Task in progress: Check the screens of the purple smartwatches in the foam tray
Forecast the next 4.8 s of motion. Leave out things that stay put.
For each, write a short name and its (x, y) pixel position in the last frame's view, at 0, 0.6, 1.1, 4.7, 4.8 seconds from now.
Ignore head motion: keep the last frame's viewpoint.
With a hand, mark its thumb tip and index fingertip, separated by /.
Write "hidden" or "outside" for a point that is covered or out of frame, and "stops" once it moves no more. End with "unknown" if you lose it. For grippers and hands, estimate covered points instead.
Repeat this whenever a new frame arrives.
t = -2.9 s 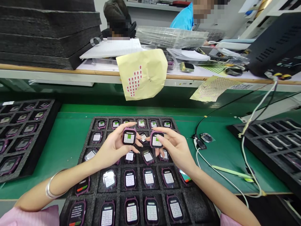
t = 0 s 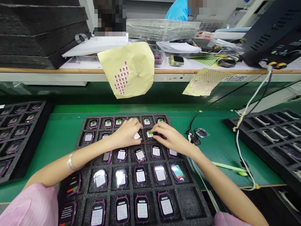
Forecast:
purple smartwatch: hidden (122, 134) (109, 123) hidden (96, 127)
purple smartwatch: (137, 136) (136, 133) (133, 125) (132, 121) (131, 123)
left hand: (141, 139)/(142, 131) (124, 138)/(124, 130) (112, 131)/(115, 118) unknown
right hand: (154, 134)/(150, 133) (138, 139)/(133, 130) (133, 135)/(131, 118) (132, 127)/(132, 109) (132, 129)/(131, 110)

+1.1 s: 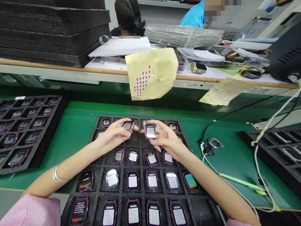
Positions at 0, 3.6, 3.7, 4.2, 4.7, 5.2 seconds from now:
purple smartwatch: (127, 126) hidden (122, 130) (132, 135) (130, 132) (129, 132)
right hand: (152, 141)/(149, 122) (154, 133)/(153, 114) (154, 135)/(152, 115) (154, 129)/(152, 119) (151, 136)/(151, 118) (155, 130)/(150, 123)

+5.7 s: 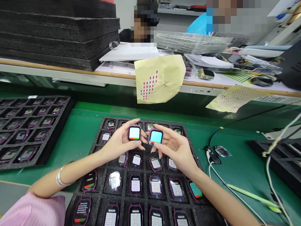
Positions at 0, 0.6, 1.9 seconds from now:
purple smartwatch: (135, 133) (140, 138) hidden
purple smartwatch: (156, 137) (151, 142) hidden
purple smartwatch: (106, 136) (106, 136) (108, 127)
left hand: (144, 141)/(142, 119) (141, 144)/(146, 131) (116, 137)/(113, 123)
right hand: (154, 143)/(154, 124) (152, 148)/(149, 135) (130, 145)/(130, 127)

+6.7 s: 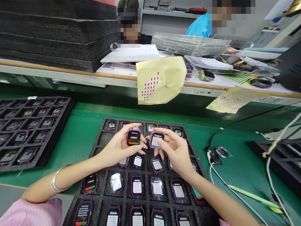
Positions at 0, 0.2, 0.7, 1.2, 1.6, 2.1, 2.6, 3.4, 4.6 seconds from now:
purple smartwatch: (134, 137) (133, 136) (134, 136) (132, 133) (133, 137) (132, 135) (117, 136) (105, 137) (105, 137)
purple smartwatch: (157, 140) (156, 140) (157, 139) (155, 139) (156, 140) (152, 140) (135, 137) (121, 137) (121, 137)
purple smartwatch: hidden hidden hidden hidden hidden hidden hidden (97, 154) (120, 142)
purple smartwatch: (124, 161) (124, 161) (124, 161) (124, 161) (124, 161) (124, 161) (124, 161) (120, 157) (142, 152)
left hand: (143, 145)/(143, 125) (143, 143)/(143, 125) (140, 138)/(143, 124) (140, 145)/(140, 121) (141, 145)/(143, 124) (140, 144)/(141, 121) (125, 149)/(124, 120) (97, 157)/(103, 149) (125, 151)/(129, 140)
right hand: (156, 137)/(153, 129) (158, 137)/(154, 128) (158, 138)/(154, 127) (153, 144)/(154, 125) (158, 138)/(153, 129) (152, 146)/(151, 127) (133, 145)/(130, 127) (124, 166)/(122, 153) (143, 145)/(141, 143)

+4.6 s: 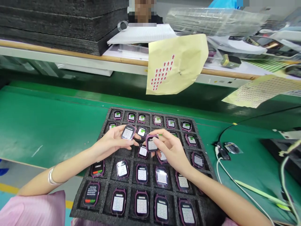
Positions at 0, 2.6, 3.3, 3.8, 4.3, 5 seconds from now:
purple smartwatch: (128, 132) hidden hidden (132, 129) (136, 136) (133, 133)
purple smartwatch: (152, 143) hidden hidden (164, 138) (161, 138) (159, 141)
left hand: (134, 141)/(137, 131) (30, 155)/(19, 162) unknown

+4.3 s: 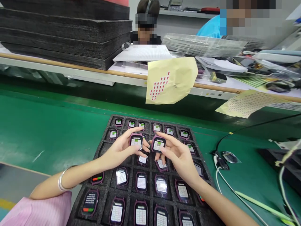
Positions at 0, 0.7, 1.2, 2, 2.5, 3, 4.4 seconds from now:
purple smartwatch: (136, 142) (133, 139) (132, 140) (108, 143) (108, 147) (108, 151) (108, 151)
purple smartwatch: (159, 144) (157, 146) (152, 149) (124, 150) (124, 153) hidden hidden
purple smartwatch: (142, 159) (142, 159) (142, 159) (142, 159) (142, 159) (142, 159) (140, 150)
purple smartwatch: (162, 164) (162, 164) (162, 164) (162, 164) (162, 164) (160, 162) (165, 154)
left hand: (141, 144)/(145, 127) (142, 146)/(142, 127) (140, 141)/(142, 133) (116, 153)/(116, 131) (119, 158)/(124, 149) (140, 164)/(144, 156) (145, 150)/(149, 143)
right hand: (159, 146)/(156, 132) (159, 145)/(154, 135) (156, 151)/(150, 137) (126, 157)/(121, 143) (158, 163)/(153, 155) (161, 172)/(157, 157) (166, 150)/(159, 143)

